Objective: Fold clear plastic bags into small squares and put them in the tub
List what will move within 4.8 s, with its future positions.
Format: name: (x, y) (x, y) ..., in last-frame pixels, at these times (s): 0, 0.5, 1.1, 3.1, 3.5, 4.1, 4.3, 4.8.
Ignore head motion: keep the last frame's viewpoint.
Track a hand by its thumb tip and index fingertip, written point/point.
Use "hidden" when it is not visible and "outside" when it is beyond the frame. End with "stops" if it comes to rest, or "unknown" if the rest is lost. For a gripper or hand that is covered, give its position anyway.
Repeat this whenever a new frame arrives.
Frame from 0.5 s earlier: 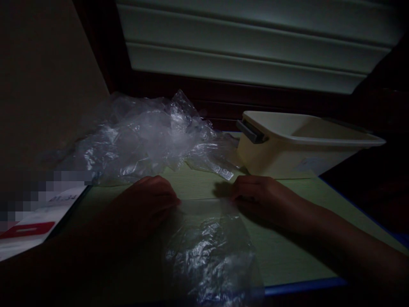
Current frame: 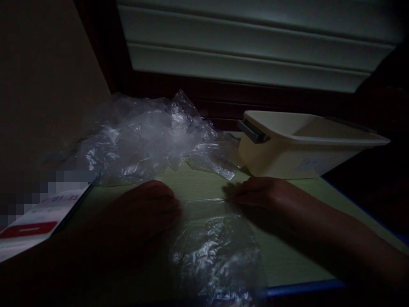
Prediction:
clear plastic bag: (215, 252) (212, 259) (212, 256) (207, 226) stops
left hand: (168, 218)/(181, 223) (166, 224)/(182, 225) (168, 227)/(175, 228) unknown
right hand: (239, 206)/(228, 211) (217, 208)/(204, 208) (251, 211)/(233, 203) (227, 199)/(225, 189) (227, 198)/(224, 190) (228, 200)/(228, 199) (228, 199)/(229, 200) (229, 201)/(222, 191)

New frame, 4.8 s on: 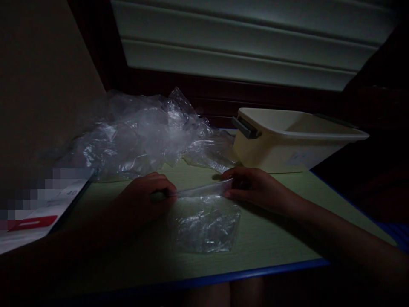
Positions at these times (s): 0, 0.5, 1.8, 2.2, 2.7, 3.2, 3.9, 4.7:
clear plastic bag: (205, 217) (206, 218) (204, 215) (202, 215) (202, 209) (203, 204) stops
left hand: (173, 194)/(171, 201) (171, 196)/(175, 199) (173, 206)/(181, 208) (170, 208)/(181, 206) unknown
right hand: (223, 194)/(218, 185) (227, 191)/(224, 194) (235, 200)/(225, 201) (232, 202)/(220, 196) (232, 199)/(226, 202) (234, 198)/(220, 192) (216, 235)/(204, 191) (218, 188)/(221, 190)

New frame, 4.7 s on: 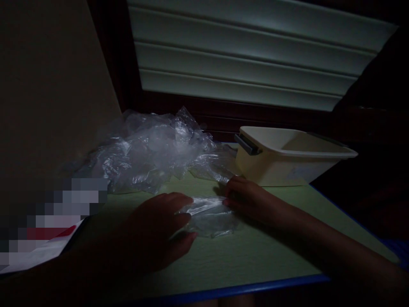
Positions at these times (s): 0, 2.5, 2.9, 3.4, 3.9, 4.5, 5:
clear plastic bag: (210, 215) (202, 211) (201, 208) (214, 205) (213, 206) (202, 201) (201, 215)
left hand: (189, 224)/(192, 219) (170, 221)/(191, 220) (173, 227)/(192, 218) (181, 232)/(192, 222) (179, 231)/(192, 220) (182, 240)/(199, 236) (176, 223)/(196, 224)
right hand: (224, 200)/(226, 202) (219, 270)/(202, 215) (221, 242)/(204, 202) (190, 254)/(188, 206) (241, 221)/(233, 194) (209, 213)/(204, 215) (213, 218)/(204, 218)

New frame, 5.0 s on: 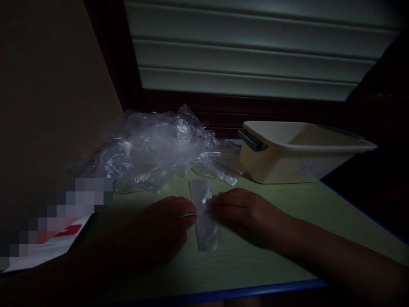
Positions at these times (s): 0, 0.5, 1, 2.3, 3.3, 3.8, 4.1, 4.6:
clear plastic bag: (204, 214) (204, 209) (202, 198) (200, 205) (203, 208) stops
left hand: (178, 223)/(198, 224) (191, 216)/(198, 222) (195, 209)/(193, 220) (197, 217)/(202, 212) (178, 216)/(198, 209) (189, 216)/(200, 215) (187, 214)/(196, 211) (195, 207)/(198, 198)
right hand: (216, 217)/(207, 218) (218, 211)/(209, 218) (206, 214)/(211, 222) (206, 218)/(208, 213) (216, 217)/(202, 212) (218, 214)/(208, 219) (208, 233)/(205, 216) (208, 213)/(205, 203)

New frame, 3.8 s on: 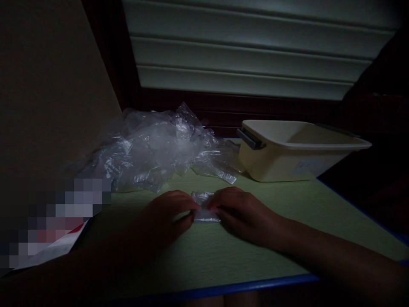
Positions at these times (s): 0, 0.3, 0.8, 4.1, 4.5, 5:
clear plastic bag: (204, 207) (203, 206) (204, 207) (330, 112) (293, 120) (274, 144)
left hand: (189, 214)/(199, 213) (187, 212)/(196, 210) (194, 206)/(197, 197) (184, 203)/(191, 199) (178, 206)/(190, 199) unknown
right hand: (217, 212)/(208, 216) (207, 230)/(204, 214) (207, 211)/(205, 201) (272, 144)/(262, 152) (277, 116)/(275, 116) (261, 142)/(260, 143)

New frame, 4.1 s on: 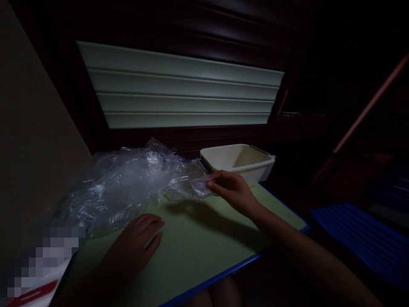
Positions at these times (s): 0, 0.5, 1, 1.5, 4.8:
clear plastic bag: (202, 185) (229, 154) (225, 167) (223, 164) hidden
right hand: (206, 183)/(208, 183) (224, 146)/(224, 144) (220, 163)/(221, 163) unknown

